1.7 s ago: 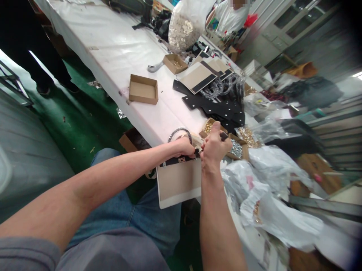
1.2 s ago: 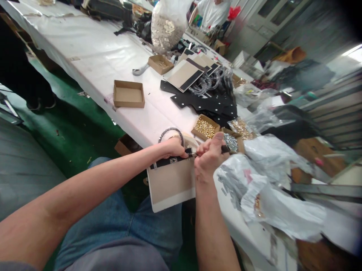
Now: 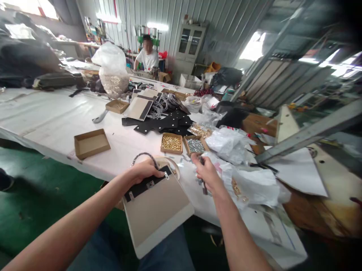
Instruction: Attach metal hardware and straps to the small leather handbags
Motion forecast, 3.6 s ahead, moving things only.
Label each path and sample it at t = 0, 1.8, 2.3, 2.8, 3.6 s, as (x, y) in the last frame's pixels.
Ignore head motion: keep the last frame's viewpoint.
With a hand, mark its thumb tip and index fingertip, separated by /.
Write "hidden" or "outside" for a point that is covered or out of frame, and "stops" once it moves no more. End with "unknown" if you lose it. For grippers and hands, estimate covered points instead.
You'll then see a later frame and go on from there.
beige handbag panel with black trim and handle: (157, 207) (162, 169) (164, 164) (160, 168) (152, 174)
dark metal screwdriver: (202, 175) (186, 193) (186, 193) (186, 193) hidden
beige tape strip unwound from its roll: (171, 164) (144, 213) (114, 155) (114, 156) (138, 167)
left hand: (166, 177)/(166, 172) (132, 191)/(127, 200) (99, 153)/(94, 164) (101, 132)/(98, 136) (131, 142)/(130, 138)
right hand: (194, 156)/(198, 160) (166, 158)/(168, 161) (169, 159)/(169, 162) unknown

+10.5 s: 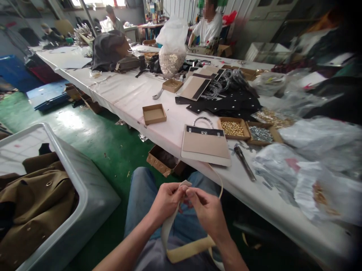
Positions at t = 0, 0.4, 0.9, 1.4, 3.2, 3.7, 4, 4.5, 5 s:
beige tape strip unwound from its roll: (170, 226) (165, 224) (179, 197) (190, 172) (185, 179) (183, 179) (186, 147) (179, 186) (176, 189)
left hand: (187, 184)/(189, 196) (192, 185)/(188, 198) (192, 160)/(180, 173) (206, 125)/(199, 130) (198, 130)/(194, 131) (201, 130)/(197, 130) (206, 82)/(199, 95) (187, 127)/(187, 134) (192, 134)/(189, 142)
right hand: (189, 191)/(186, 193) (193, 180)/(192, 178) (202, 160)/(202, 162) (212, 128)/(217, 123) (201, 131)/(203, 131) (200, 132)/(203, 131) unknown

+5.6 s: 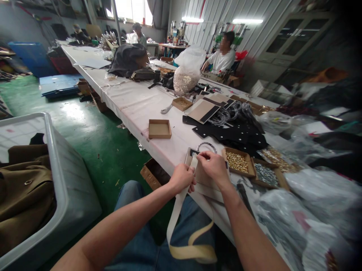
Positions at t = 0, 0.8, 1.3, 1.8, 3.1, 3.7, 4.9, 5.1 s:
beige tape strip unwound from its roll: (174, 216) (184, 213) (187, 214) (184, 217) (170, 247) (197, 268) (219, 234) (218, 233)
left hand: (196, 167)/(196, 176) (197, 169)/(192, 176) (198, 170)/(197, 177) (198, 172)/(197, 179) (194, 201)/(188, 210) (235, 221)/(224, 221) (239, 182)/(242, 192) (235, 179)/(237, 190)
right hand: (199, 155)/(198, 157) (196, 153)/(198, 148) (190, 153)/(191, 150) (192, 159)/(190, 150) (192, 150)/(194, 151) (230, 205)/(222, 201) (234, 169)/(233, 171) (231, 167)/(229, 169)

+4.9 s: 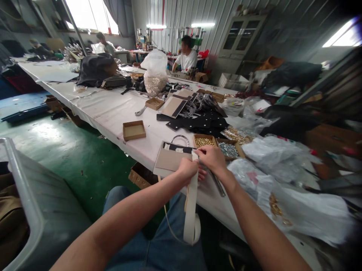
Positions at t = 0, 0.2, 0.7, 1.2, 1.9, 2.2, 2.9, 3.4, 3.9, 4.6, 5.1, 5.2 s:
beige handbag panel with black trim and handle: (173, 160) (173, 160) (173, 160) (172, 159) (172, 158) (172, 158) (172, 158) (178, 160) (179, 163) (177, 162) (181, 159) (180, 158)
beige tape strip unwound from its roll: (191, 207) (192, 207) (190, 206) (191, 206) (191, 206) (187, 206) (184, 207) (195, 223) (175, 213) (162, 209) (145, 210) (143, 211)
left hand: (200, 159)/(204, 167) (198, 158)/(201, 166) (197, 161)/(200, 167) (196, 162)/(200, 168) (198, 164)/(199, 169) (198, 163)/(197, 170) (197, 164)/(197, 170) (216, 170)/(213, 182) (152, 159)/(152, 167) (135, 160)/(136, 166) (118, 172)/(120, 176) (116, 174)/(118, 177)
right hand: (197, 150)/(197, 152) (195, 149)/(195, 151) (194, 151)/(194, 153) (192, 150)/(194, 146) (194, 156)/(191, 148) (195, 155)/(192, 149) (195, 155)/(193, 150) (195, 157)/(193, 151) (191, 155)/(193, 150) (192, 151)/(196, 154) (195, 150)/(198, 152) (196, 150)/(198, 153)

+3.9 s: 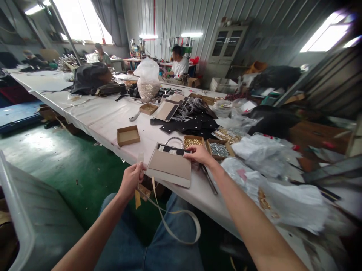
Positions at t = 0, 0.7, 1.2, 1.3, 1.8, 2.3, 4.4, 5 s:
beige handbag panel with black trim and handle: (170, 165) (169, 163) (173, 160) (173, 159) (172, 151) (182, 175) (71, 71) (87, 95)
beige tape strip unwound from its roll: (167, 213) (154, 211) (138, 213) (136, 215) (134, 218) (134, 224) (96, 200) (111, 216)
left hand: (144, 162)/(145, 170) (127, 164)/(129, 170) (111, 177)/(113, 181) (108, 179)/(111, 182) (103, 183)/(108, 187) (106, 188)/(111, 191) (91, 200)/(109, 199) (86, 154)/(95, 158)
right hand: (183, 156)/(185, 152) (184, 153)/(187, 155) (185, 151)/(189, 154) (187, 152)/(189, 154) (192, 150)/(192, 147) (202, 183)/(206, 181) (109, 114)/(119, 109) (128, 243)/(123, 214)

